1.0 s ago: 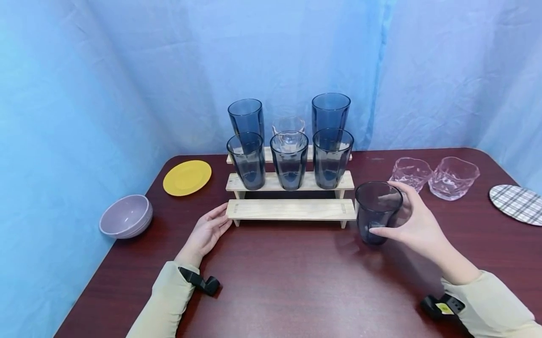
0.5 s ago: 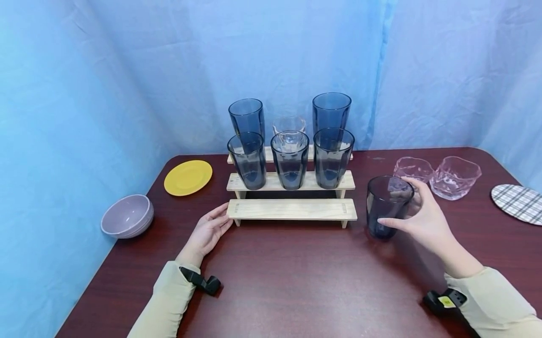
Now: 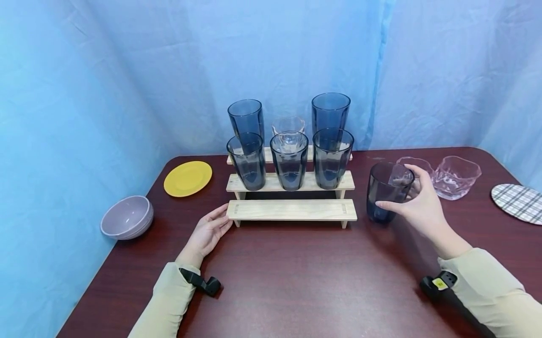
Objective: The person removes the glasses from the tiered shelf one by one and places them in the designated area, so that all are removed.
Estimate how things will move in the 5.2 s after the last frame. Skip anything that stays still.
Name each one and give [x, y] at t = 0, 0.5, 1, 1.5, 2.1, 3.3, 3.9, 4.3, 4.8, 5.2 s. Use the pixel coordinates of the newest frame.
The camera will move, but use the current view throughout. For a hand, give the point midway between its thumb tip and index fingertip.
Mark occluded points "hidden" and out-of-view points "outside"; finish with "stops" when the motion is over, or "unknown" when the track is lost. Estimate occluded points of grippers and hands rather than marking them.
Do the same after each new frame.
dark smoky gray drinking glass: [388, 192] [381, 185] [380, 181] [382, 182] [380, 176] [381, 168] [382, 168] stops
right hand: [393, 183] [388, 177] [386, 176] [389, 175] [388, 169] [389, 159] [389, 159] [390, 159] [397, 167] [395, 175]

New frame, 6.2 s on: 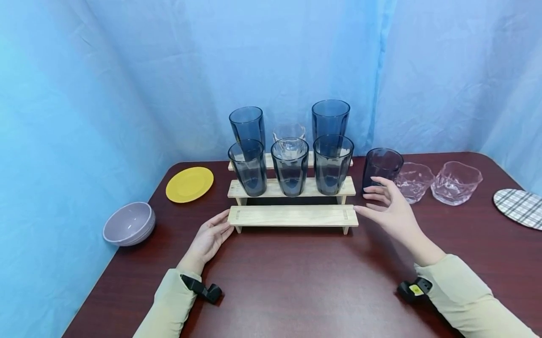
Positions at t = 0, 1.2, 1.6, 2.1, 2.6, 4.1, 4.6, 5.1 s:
dark smoky gray drinking glass: [332, 165] [332, 165] [332, 164] [332, 165] [333, 165] [358, 193] [379, 203] [408, 211]
right hand: [367, 191] [345, 156] [339, 153] [340, 155] [340, 156] [363, 187] [383, 197] [412, 200]

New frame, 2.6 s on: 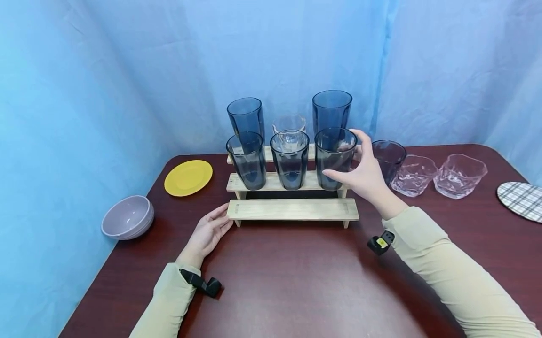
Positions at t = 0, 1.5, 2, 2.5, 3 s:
dark smoky gray drinking glass: [334, 159] [359, 187] [381, 198] [410, 206] [439, 211]
right hand: [342, 150] [365, 181] [385, 191] [415, 195] [445, 200]

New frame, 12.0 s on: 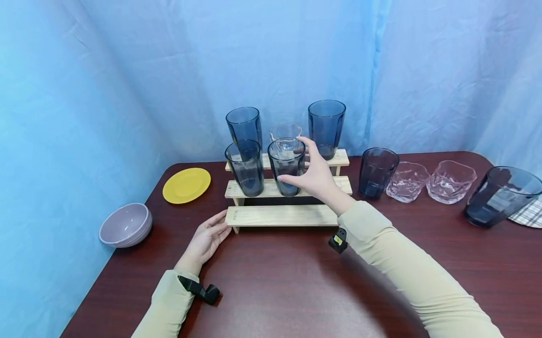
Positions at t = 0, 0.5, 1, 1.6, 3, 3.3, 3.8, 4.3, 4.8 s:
dark smoky gray drinking glass: [287, 167] [287, 168] [289, 171] [294, 177] [332, 198] [344, 204] [373, 203] [398, 204] [427, 205]
right hand: [292, 156] [293, 157] [295, 162] [301, 171] [339, 193] [352, 198] [379, 198] [405, 197] [434, 195]

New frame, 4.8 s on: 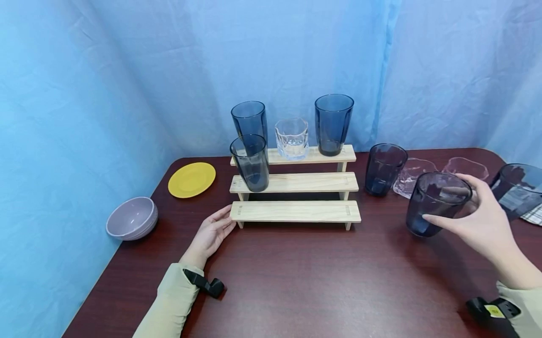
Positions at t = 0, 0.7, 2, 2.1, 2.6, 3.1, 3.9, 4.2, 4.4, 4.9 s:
dark smoky gray drinking glass: [435, 203] [456, 200] [458, 193] [458, 192] [454, 191] stops
right hand: [443, 193] [465, 188] [469, 183] [469, 183] [465, 182] [464, 181] [474, 186] [472, 194] [465, 201] [436, 208]

